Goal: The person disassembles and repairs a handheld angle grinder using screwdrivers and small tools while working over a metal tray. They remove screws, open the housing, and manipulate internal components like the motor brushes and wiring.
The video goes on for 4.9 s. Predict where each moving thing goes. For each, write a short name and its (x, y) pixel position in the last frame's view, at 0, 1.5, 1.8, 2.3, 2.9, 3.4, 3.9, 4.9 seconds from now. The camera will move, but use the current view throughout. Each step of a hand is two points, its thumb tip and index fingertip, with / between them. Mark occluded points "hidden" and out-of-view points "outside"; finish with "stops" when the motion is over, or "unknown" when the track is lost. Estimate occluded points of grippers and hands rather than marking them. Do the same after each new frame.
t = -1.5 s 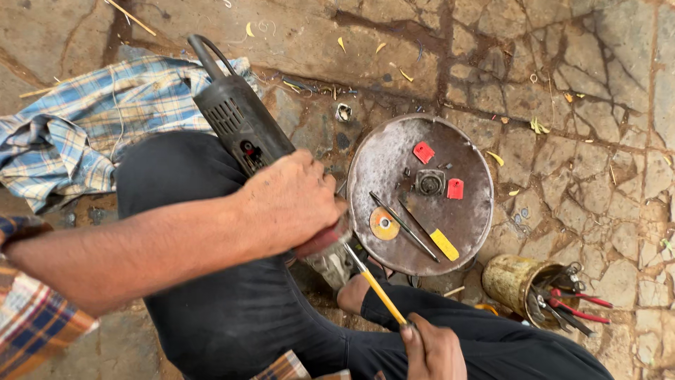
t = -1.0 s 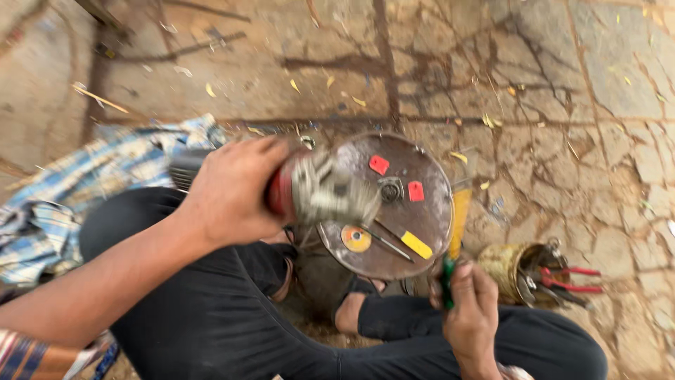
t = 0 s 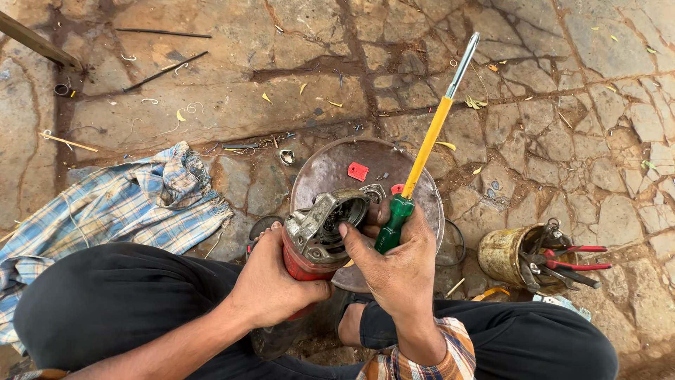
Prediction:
red and black angle grinder: (311, 259) (267, 256) (262, 254) (265, 255) (275, 262) (277, 264) (277, 265) (279, 270)
yellow screwdriver with green handle: (427, 148) (439, 183) (378, 205) (369, 206) stops
thin black flathead screwdriver: (371, 243) (371, 243) (371, 243) (362, 230) (365, 218) (361, 221) (361, 222) (365, 229)
left hand: (329, 289)/(331, 255) (294, 264)/(282, 233) (287, 266)/(284, 221) (293, 267)/(284, 226) (304, 274)/(293, 243) (304, 277)/(290, 238) (304, 279)/(296, 244) (306, 286)/(298, 245)
right hand: (346, 229)/(373, 214) (490, 222)/(492, 205) (399, 223)/(404, 210) (365, 239)/(367, 227) (350, 226)/(343, 206) (351, 236)/(343, 213) (354, 238)/(338, 213) (364, 244)/(347, 220)

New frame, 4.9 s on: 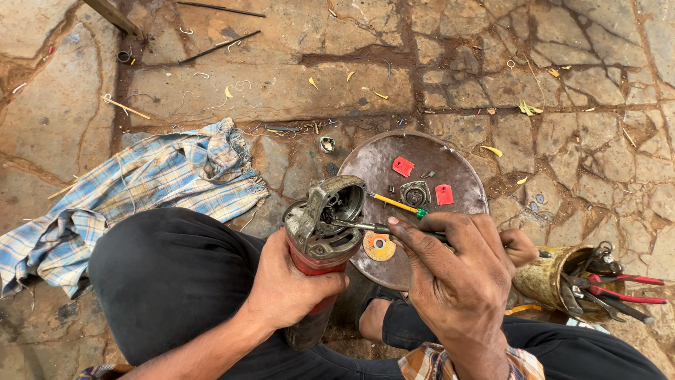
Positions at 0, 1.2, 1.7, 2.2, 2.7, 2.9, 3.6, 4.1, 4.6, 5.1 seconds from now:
thin black flathead screwdriver: (422, 234) (451, 246) (444, 252) (446, 264) (445, 257) (443, 256) (442, 268) (463, 256) (447, 262) (447, 259)
right hand: (413, 249)/(400, 223) (413, 247)/(409, 222) (402, 254)/(398, 233) (395, 263)/(390, 229) (402, 260)/(396, 231) (399, 256)/(393, 229) (395, 252)/(391, 232) (415, 253)/(417, 225) (396, 256)/(397, 239) (402, 258)/(406, 235)

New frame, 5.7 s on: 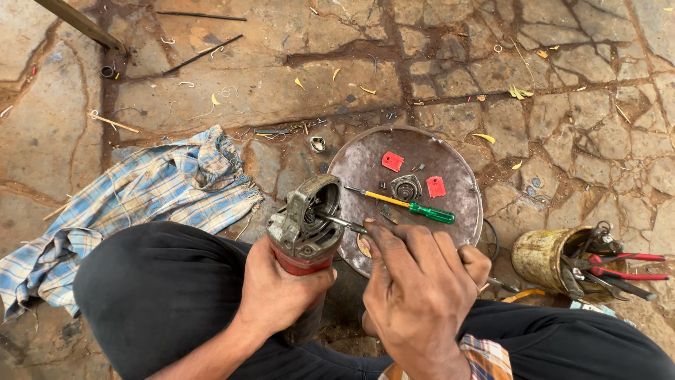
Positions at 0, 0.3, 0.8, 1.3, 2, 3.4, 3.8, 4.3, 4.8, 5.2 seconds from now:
red and black angle grinder: (305, 264) (305, 264) (304, 262) (305, 264) (304, 263) (301, 262) (303, 263) (286, 256) (310, 243) (283, 250)
thin black flathead screwdriver: (411, 248) (412, 251) (414, 248) (412, 257) (409, 263) (404, 259) (433, 234) (408, 218) (432, 234) (395, 231)
left hand: (333, 276)/(322, 245) (334, 277)/(325, 245) (334, 275)/(322, 242) (334, 277)/(325, 244) (332, 276)/(324, 247) (332, 275)/(323, 246) (331, 275)/(316, 243) (318, 265)/(306, 226) (330, 256)/(320, 213) (316, 265)/(299, 214)
right hand: (377, 249)/(377, 233) (381, 250)/(382, 235) (375, 248)/(375, 229) (377, 257)/(375, 233) (374, 253)/(371, 233) (370, 255)/(372, 234) (399, 238)/(403, 219) (392, 217)/(398, 207) (415, 223)/(422, 216) (426, 214)/(431, 205)

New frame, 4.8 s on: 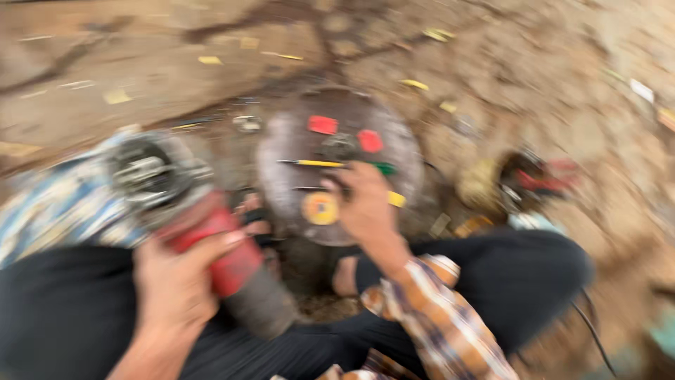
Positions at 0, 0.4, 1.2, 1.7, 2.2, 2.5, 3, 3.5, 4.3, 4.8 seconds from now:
red and black angle grinder: (206, 234) (163, 253) (223, 273) (233, 272) (237, 271) (239, 269) (239, 262) (231, 255) stops
yellow screwdriver with green handle: (335, 165) (313, 159) (456, 253) (411, 282) (423, 283) (428, 282) (426, 281) (435, 275) (423, 272) (412, 279)
thin black flathead screwdriver: (337, 190) (313, 188) stops
left hand: (232, 242)/(212, 199) (209, 258)/(174, 208) (250, 284)/(237, 229) (257, 296)/(259, 224) (263, 301)/(271, 233) (267, 299)/(268, 239) (266, 281)/(274, 234) (257, 276)/(255, 209) (256, 281)/(252, 213) (257, 281)/(257, 219)
right hand: (327, 182)/(332, 174) (341, 170)/(345, 160) (508, 283)/(486, 256) (455, 306)/(445, 272) (467, 300)/(460, 272) (456, 296)/(484, 275) (453, 298)/(464, 279) (480, 301)/(475, 257) (470, 298)/(465, 254) (442, 301)/(471, 261)

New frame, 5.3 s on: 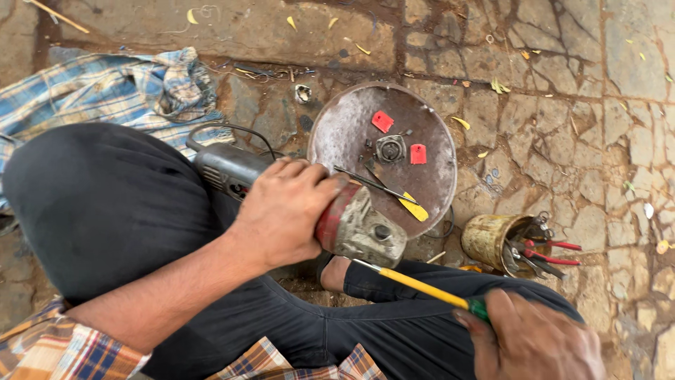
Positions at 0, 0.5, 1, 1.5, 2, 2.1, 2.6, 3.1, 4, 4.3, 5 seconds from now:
red and black angle grinder: (301, 206) (310, 220) (310, 218) (302, 222) (297, 218) (299, 217) (352, 186) (361, 191) (335, 191) (320, 148) (246, 200)
yellow screwdriver with green handle: (438, 293) (463, 303) (466, 289) (456, 292) (443, 286) (446, 287) (520, 273) (513, 298) (469, 273) (494, 211) (392, 144)
left hand: (320, 231)/(344, 181) (327, 245)/(354, 200) (323, 246)/(353, 199) (318, 250)/(349, 203) (321, 239)/(346, 204) (325, 238)/(344, 200) (348, 230)/(377, 184) (345, 232)/(378, 204) (327, 217)/(364, 191) (327, 184)/(314, 166) (409, 230)/(414, 198)
right hand: (468, 319)/(502, 327) (495, 350)/(513, 308) (482, 322)/(504, 286) (472, 335)/(512, 313) (467, 325)/(496, 332) (468, 330)/(493, 326) (553, 320)/(571, 278) (541, 344)/(558, 305) (487, 299)/(532, 315) (536, 224)/(551, 231) (575, 185)/(585, 169)

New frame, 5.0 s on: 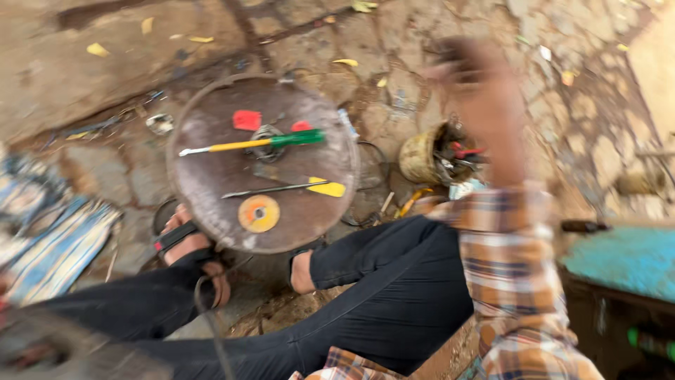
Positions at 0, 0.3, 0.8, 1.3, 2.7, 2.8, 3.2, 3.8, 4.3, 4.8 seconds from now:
red and black angle grinder: (47, 354) (113, 281) (60, 229) (151, 262) (379, 140) (365, 147) (326, 146) (310, 135) (309, 142) (299, 141)
black power cord with plug: (206, 311) (206, 311) (381, 174) (612, 163) (442, 234) (442, 242) (442, 242) (442, 242) (442, 242) hidden
left hand: (294, 231)/(285, 191) (314, 219)/(305, 192) (286, 202)/(276, 185) (289, 206)/(280, 195) (404, 133)/(369, 111) (394, 140)/(359, 125) (338, 146)/(312, 141) (289, 204)/(286, 199) (298, 175)/(292, 172) (232, 44)/(207, 35)
right hand: (443, 74)/(444, 51) (446, 189)/(446, 185) (412, 221)/(413, 219) (569, 202)/(569, 197) (431, 231)/(425, 219) (418, 213)/(413, 180) (357, 210)/(362, 173) (343, 190)/(344, 147) (340, 197)/(348, 155) (341, 185)/(355, 136)

